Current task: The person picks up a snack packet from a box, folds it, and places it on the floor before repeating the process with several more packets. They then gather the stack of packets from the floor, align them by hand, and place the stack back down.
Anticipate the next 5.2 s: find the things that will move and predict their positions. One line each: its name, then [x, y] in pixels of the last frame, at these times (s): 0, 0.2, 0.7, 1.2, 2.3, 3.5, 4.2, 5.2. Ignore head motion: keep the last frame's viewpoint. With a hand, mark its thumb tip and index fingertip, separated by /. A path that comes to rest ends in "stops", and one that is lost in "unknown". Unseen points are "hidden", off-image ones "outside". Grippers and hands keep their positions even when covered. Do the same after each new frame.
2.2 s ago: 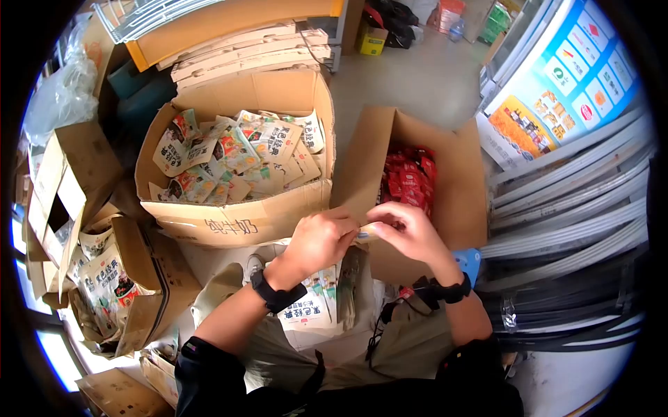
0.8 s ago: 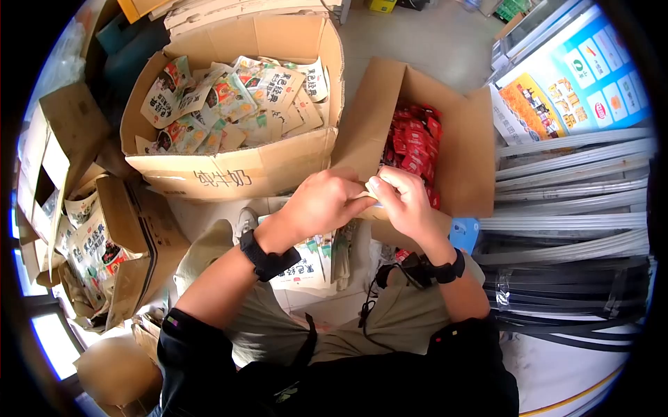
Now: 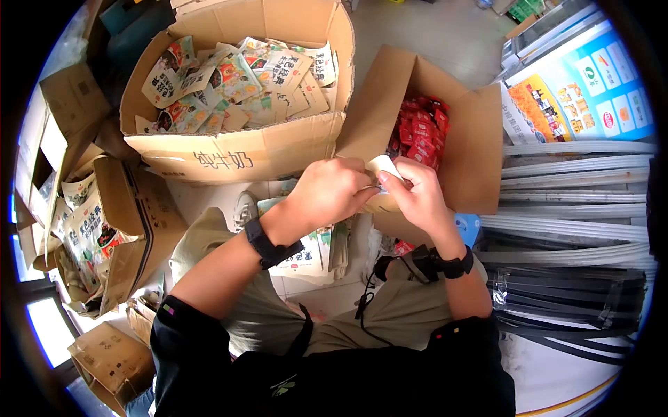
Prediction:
printed snack pouch with torn edge: [380, 188] [387, 187] [387, 192] [412, 182] [413, 167] [450, 138] [379, 147] [332, 202]
left hand: [372, 190]/[361, 188] [370, 196]/[362, 197] [359, 199]/[354, 197] [373, 197]/[370, 193] [377, 113]/[382, 120] [406, 123]/[405, 113] [382, 153]/[356, 150] [320, 190]/[329, 190]
right hand: [382, 172]/[399, 181] [391, 162]/[402, 174] [396, 175]/[402, 182] [468, 152]/[464, 155] [456, 162]/[440, 159] [493, 145]/[480, 134] [396, 159]/[403, 154] [391, 192]/[389, 173]

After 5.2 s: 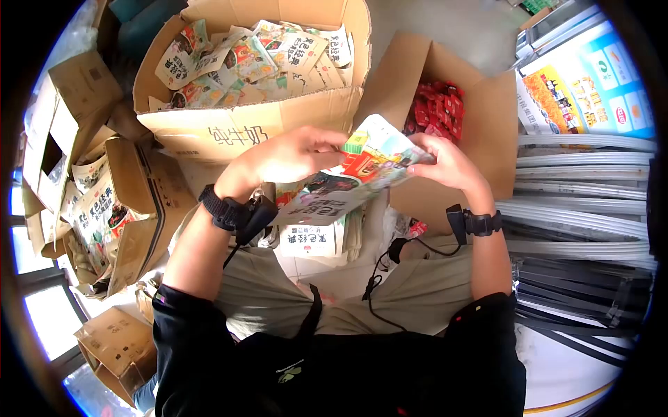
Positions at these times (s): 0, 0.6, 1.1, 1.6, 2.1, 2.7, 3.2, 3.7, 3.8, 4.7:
printed snack pouch with torn edge: [350, 174] [316, 238] [310, 217] [321, 213] [322, 210] [324, 206] [320, 208] [317, 209] [316, 206] [336, 215]
stack of flat snack pouches: [317, 221] [317, 221] [317, 221] [317, 221] [317, 221] [317, 221] [317, 221] [317, 221] [317, 221] [336, 211]
left hand: [339, 159]/[348, 160] [289, 127]/[284, 115] [267, 130]/[259, 126] [265, 132]/[258, 125] [281, 139]/[277, 127] [283, 146]/[280, 135] [199, 221]/[209, 201] [282, 115]/[280, 126] [286, 147]/[288, 152] [321, 189]/[307, 187]
right hand: [409, 167]/[407, 148] [346, 222]/[345, 213] [324, 188]/[321, 185] [343, 183]/[343, 181] [348, 183]/[352, 177] [350, 187]/[376, 171] [345, 202]/[361, 196] [344, 202]/[352, 200] [343, 201]/[350, 200] [357, 202]/[373, 202]

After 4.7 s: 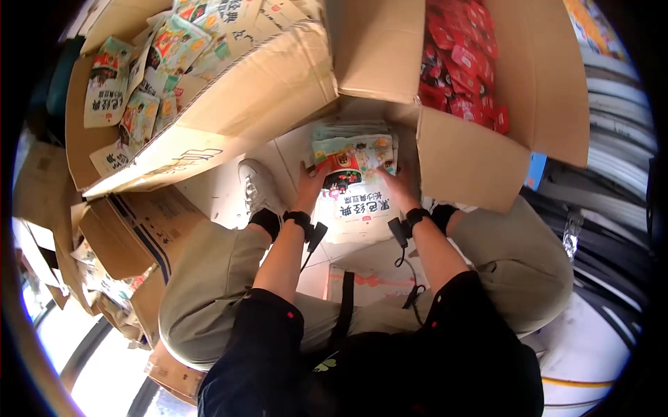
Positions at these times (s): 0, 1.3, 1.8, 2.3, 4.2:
left hand: [328, 159]/[312, 157] [333, 184]/[322, 180] [335, 184]/[327, 179] [303, 187]/[308, 178] [311, 193]/[286, 159]
right hand: [378, 164]/[398, 156] [376, 174]/[383, 169] [370, 181]/[373, 169] [376, 178]/[376, 161] [387, 178]/[390, 155]

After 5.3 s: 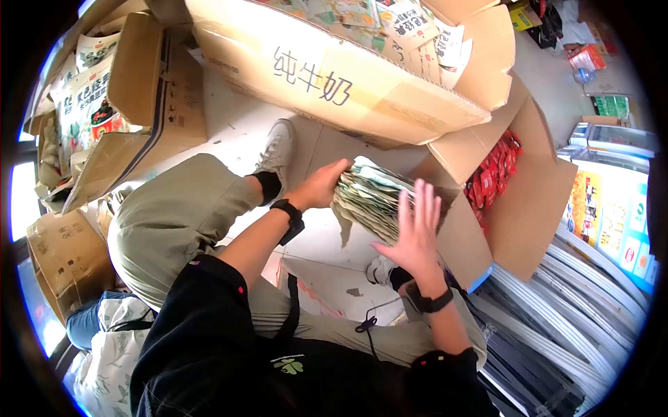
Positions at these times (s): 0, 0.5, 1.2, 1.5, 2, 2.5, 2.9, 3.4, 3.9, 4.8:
printed snack pouch with torn edge: hidden hidden hidden hidden hidden hidden hidden [335, 218] [320, 240] [351, 202]
stack of flat snack pouches: [376, 200] [383, 192] [378, 191] [373, 190] [373, 188] [376, 188] [374, 187] [373, 195] [376, 198] [376, 204]
left hand: [353, 191]/[354, 166] [355, 191]/[356, 168] [352, 190]/[347, 167] [328, 179]/[333, 174] [341, 171]/[344, 175] [348, 169]/[347, 166] [338, 164]/[345, 161] [322, 184]/[304, 161] [325, 225]/[335, 210] [368, 188]/[348, 173]
right hand: [378, 241]/[406, 188] [384, 221]/[395, 166] [391, 202]/[389, 179] [389, 202]/[388, 178] [389, 201]/[389, 178] [389, 204]/[389, 182] [390, 200]/[389, 176] [401, 196]/[406, 177] [402, 199]/[411, 185] [399, 203]/[407, 187]

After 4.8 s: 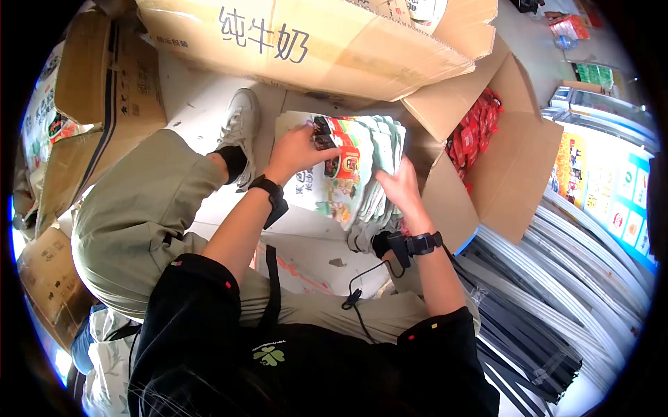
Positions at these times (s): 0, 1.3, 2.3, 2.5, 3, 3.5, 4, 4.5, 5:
stack of flat snack pouches: [350, 169] [330, 171] [322, 162] [318, 168] [336, 180] [341, 194] [342, 197] [351, 187] [350, 178]
left hand: [339, 152]/[316, 138] [295, 148]/[289, 127] [267, 110]/[275, 110] [266, 116]/[275, 117] [311, 142]/[317, 117] [323, 159]/[325, 145] [328, 155]/[333, 141] [326, 153]/[332, 143] [323, 151]/[331, 138]
right hand: [375, 166]/[382, 147] [355, 182]/[354, 177] [365, 189]/[377, 178] [360, 203]/[369, 184] [362, 219]/[370, 197] [379, 220]/[373, 204] [347, 162]/[339, 160] [343, 212]/[366, 170] [349, 189]/[355, 173]

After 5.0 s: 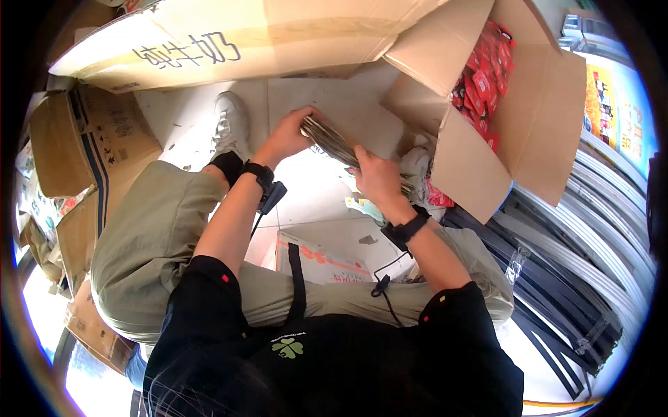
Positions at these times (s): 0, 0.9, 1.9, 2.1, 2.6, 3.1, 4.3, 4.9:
printed snack pouch with torn edge: hidden hidden [337, 158] [324, 141] [326, 145] [337, 161] [350, 144] [334, 148]
stack of flat snack pouches: [353, 156] [352, 153] [338, 156] [325, 144] [327, 147] [337, 193] [349, 182] [335, 149]
left hand: [316, 135]/[320, 118] [317, 140]/[312, 116] [309, 132]/[314, 136] [291, 106]/[303, 114] [301, 108]/[303, 113] [316, 164]/[316, 170] [320, 145]/[321, 152] [305, 158]/[301, 141]
right hand: [355, 168]/[357, 150] [354, 159]/[354, 138] [368, 142]/[366, 133] [347, 108]/[345, 108] [352, 111]/[355, 105] [364, 158]/[354, 165] [380, 178]/[380, 162] [366, 159]/[368, 139]

